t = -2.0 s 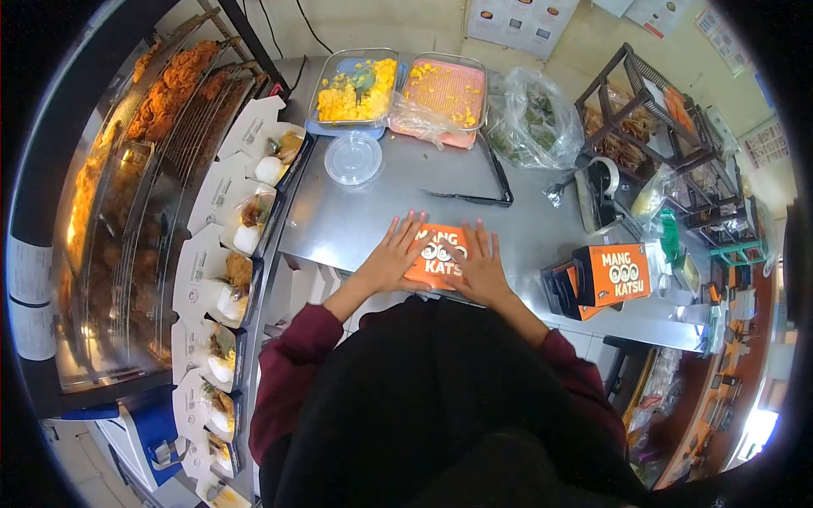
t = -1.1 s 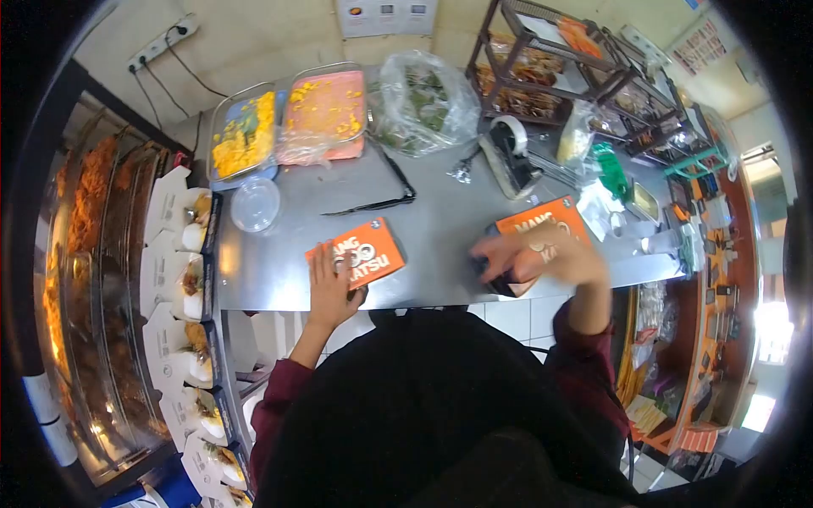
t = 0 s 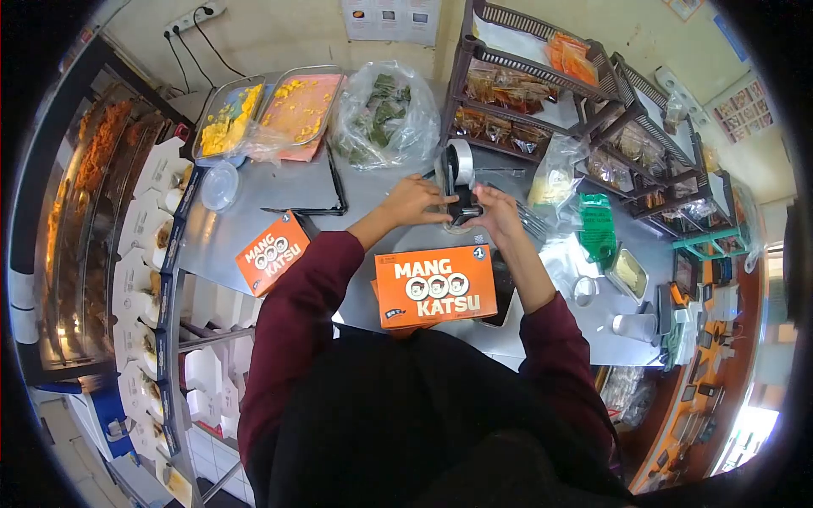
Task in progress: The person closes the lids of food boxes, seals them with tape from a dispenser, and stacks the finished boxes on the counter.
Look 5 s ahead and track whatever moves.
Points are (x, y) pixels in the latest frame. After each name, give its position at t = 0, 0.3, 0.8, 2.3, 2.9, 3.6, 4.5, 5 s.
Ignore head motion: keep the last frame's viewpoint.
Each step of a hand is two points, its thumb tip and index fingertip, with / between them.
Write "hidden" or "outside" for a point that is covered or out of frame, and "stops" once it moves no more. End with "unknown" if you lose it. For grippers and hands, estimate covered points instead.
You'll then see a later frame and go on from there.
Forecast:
orange Mang Katsu food box: (274, 253) (274, 253) (274, 253) (271, 241) (445, 273) stops
orange Mang Katsu food box: (171, 182) (171, 182) (171, 182) (171, 182) (171, 182) (161, 189) (206, 238) (223, 254)
left hand: (448, 220)/(457, 199) (450, 217)/(455, 197) (307, 255)/(294, 205) (182, 230)/(175, 220) (172, 225)/(163, 213) (166, 240)/(158, 223) (196, 230)/(187, 215) (203, 212)/(218, 208)
right hand: (478, 188)/(470, 194) (480, 218)/(479, 220) (527, 277)/(524, 264) (282, 289)/(244, 203) (192, 221)/(185, 173) (177, 163)/(177, 154) (286, 237)/(291, 240) (267, 213)/(278, 202)

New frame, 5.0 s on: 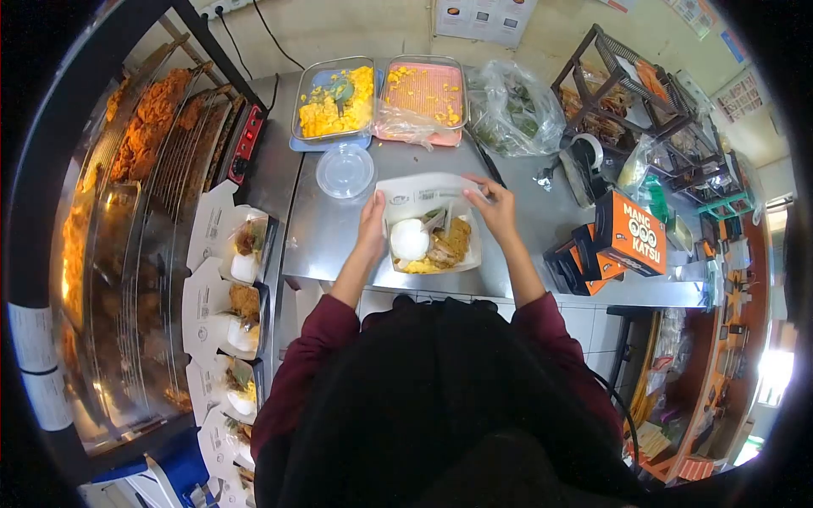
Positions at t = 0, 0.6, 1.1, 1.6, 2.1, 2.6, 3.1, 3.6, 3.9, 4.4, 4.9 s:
orange Mang Katsu food box: (431, 237) (435, 252) (436, 251) (440, 254) (444, 253) (459, 248) (519, 239) (519, 239) (519, 239) (478, 246) (460, 254)
left hand: (381, 190)/(392, 188) (405, 194)/(416, 185) (381, 252)/(395, 231) (410, 279)/(411, 238) (421, 279)/(431, 238) (445, 283)/(441, 233) (591, 189)/(594, 178) (586, 187)/(594, 182) (576, 195)/(560, 159) (482, 276)/(462, 230) (446, 276)/(429, 232)
right hand: (471, 192)/(475, 182) (466, 195)/(457, 182) (486, 249)/(483, 226) (461, 280)/(471, 231) (445, 284)/(435, 252) (538, 336)/(509, 319) (616, 176)/(607, 180) (605, 209)/(605, 202) (710, 210)/(711, 201) (493, 276)/(484, 266) (471, 276)/(468, 226)

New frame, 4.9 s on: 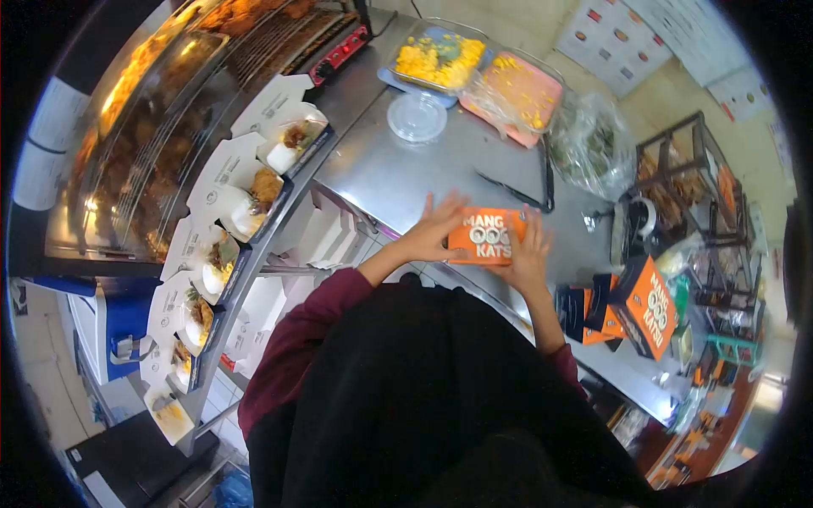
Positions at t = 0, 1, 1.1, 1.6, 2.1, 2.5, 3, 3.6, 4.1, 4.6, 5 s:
orange Mang Katsu food box: (486, 236) (519, 195) (519, 195) (519, 195) (517, 218) (521, 229) (671, 299) (672, 310) stops
orange Mang Katsu food box: (290, 137) (302, 126) (314, 125) (426, 129) (451, 181) (407, 172) (484, 210) (504, 227) (496, 232) stops
left hand: (463, 250)/(468, 202) (284, 157)/(284, 165) (289, 150)/(287, 162) (365, 137)/(362, 136) (397, 170)/(396, 165) (362, 169)/(361, 165) (438, 201)/(437, 196) (480, 164)/(484, 146) (496, 170)/(495, 170) (466, 185)/(486, 163) (470, 208)/(485, 193)
right hand: (486, 263)/(506, 215) (341, 111)/(346, 110) (351, 112)/(355, 111) (480, 151)/(485, 157) (527, 244)/(544, 210) (526, 258)/(518, 207) (660, 345)/(698, 285) (560, 211)/(575, 200) (545, 209)/(544, 203) (546, 247)/(560, 218) (527, 250)/(549, 230)

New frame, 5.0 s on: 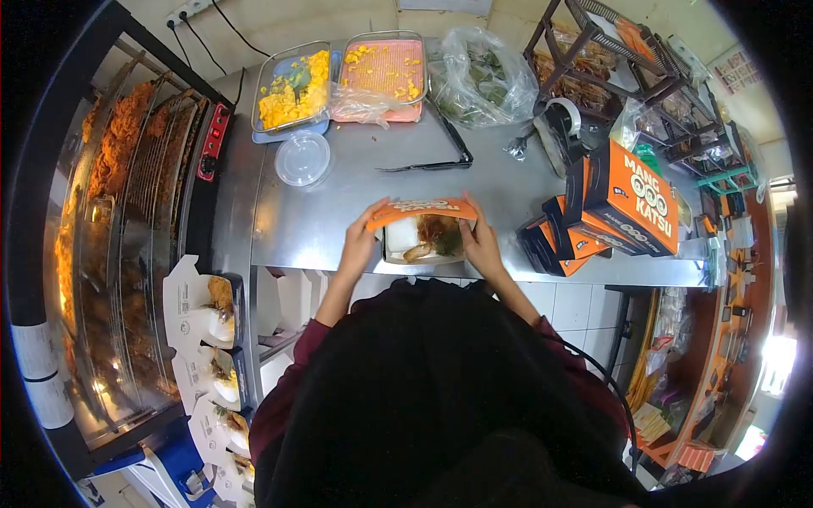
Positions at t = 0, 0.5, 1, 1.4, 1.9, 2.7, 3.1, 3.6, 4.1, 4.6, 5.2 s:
orange Mang Katsu food box: (423, 229) (420, 234) (419, 227) (425, 227) (424, 230) (431, 227) (431, 206) (431, 206) (431, 206) (430, 209) (420, 215)
left hand: (380, 220)/(387, 197) (418, 269)/(414, 208) (419, 258)/(424, 210) (435, 268)/(441, 214) (429, 270)/(438, 220) (440, 265)/(441, 217) (516, 170)/(510, 149) (563, 157)/(579, 146) (558, 160)/(564, 146) (445, 238)/(426, 196) (423, 254)/(413, 208)
right hand: (457, 224)/(469, 192) (432, 260)/(431, 213) (448, 259)/(429, 217) (455, 201)/(457, 205) (452, 201)/(461, 194) (450, 291)/(434, 256) (654, 233)/(648, 241) (585, 143)/(581, 150) (651, 176)/(648, 166) (560, 300)/(557, 300) (439, 249)/(422, 214)

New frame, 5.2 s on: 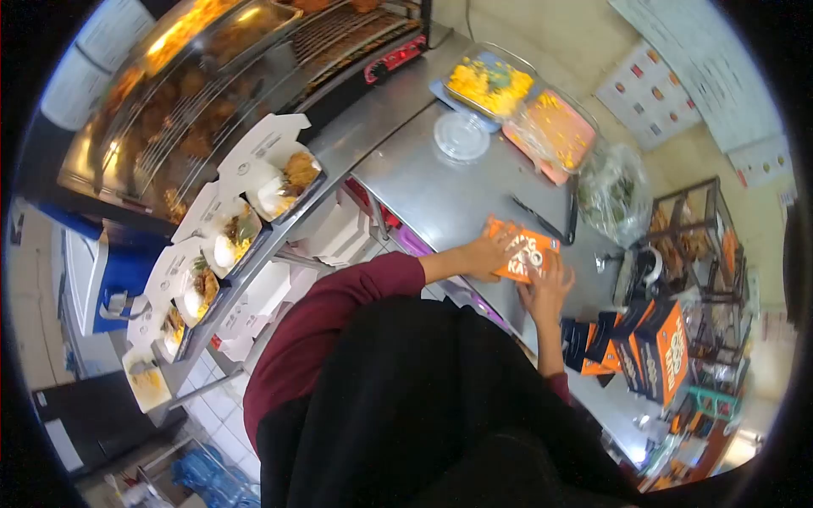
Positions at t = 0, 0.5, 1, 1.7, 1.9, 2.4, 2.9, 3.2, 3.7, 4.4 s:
orange Mang Katsu food box: (522, 251) (504, 276) stops
orange Mang Katsu food box: (282, 179) (282, 179) (289, 177) (464, 162) (553, 231) (544, 249) (534, 250) stops
left hand: (499, 280)/(522, 242) (268, 224)/(254, 219) (260, 202)/(252, 197) (403, 160)/(402, 155) (518, 210)/(514, 207) (521, 227)/(511, 224) (535, 191)/(532, 171) (541, 179)/(545, 168) (553, 189)/(573, 184) (519, 232)/(531, 222)
right hand: (515, 286)/(534, 252) (466, 221)/(475, 189) (330, 164)/(333, 158) (522, 184)/(530, 188) (589, 255)/(591, 263) (573, 279)/(562, 283) (600, 236)/(602, 254) (613, 234)/(605, 218) (598, 229)/(595, 212) (568, 274)/(584, 258)

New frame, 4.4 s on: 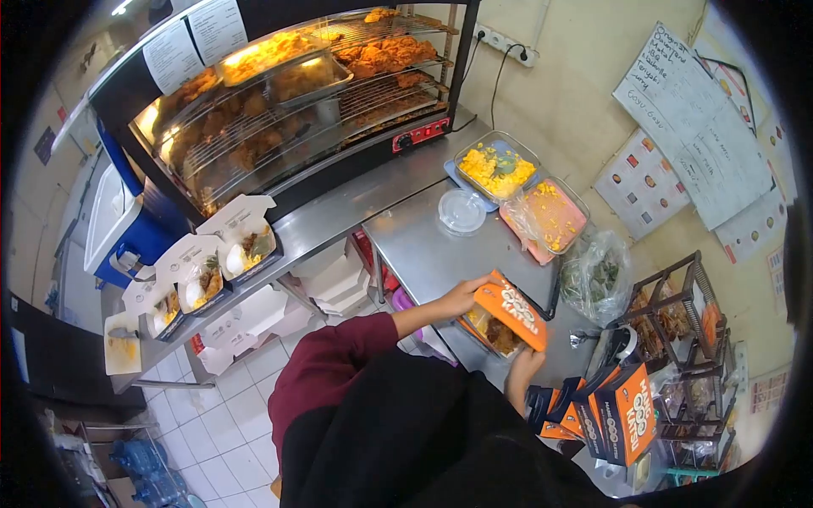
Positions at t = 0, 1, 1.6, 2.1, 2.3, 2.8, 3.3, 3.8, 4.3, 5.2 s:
orange Mang Katsu food box: (248, 249) (248, 249) (248, 249) (248, 249) (248, 249) (248, 249) (248, 249) (248, 249) (248, 249) (310, 218)
left hand: (491, 291)/(504, 284) (484, 318)/(506, 300) (509, 328)/(527, 309) (603, 371)/(618, 369) (599, 371)/(613, 369) (599, 368)/(604, 361) (481, 338)/(514, 303) (488, 337)/(505, 302) (338, 269)/(333, 260) (286, 241)/(280, 249)
right hand: (535, 338)/(552, 325) (501, 338)/(505, 310) (546, 462)/(535, 441) (625, 371)/(618, 370) (620, 368)/(613, 370) (633, 416)/(635, 408) (629, 455)/(640, 450) (497, 334)/(536, 331) (418, 281)/(415, 262) (345, 224)/(351, 221)

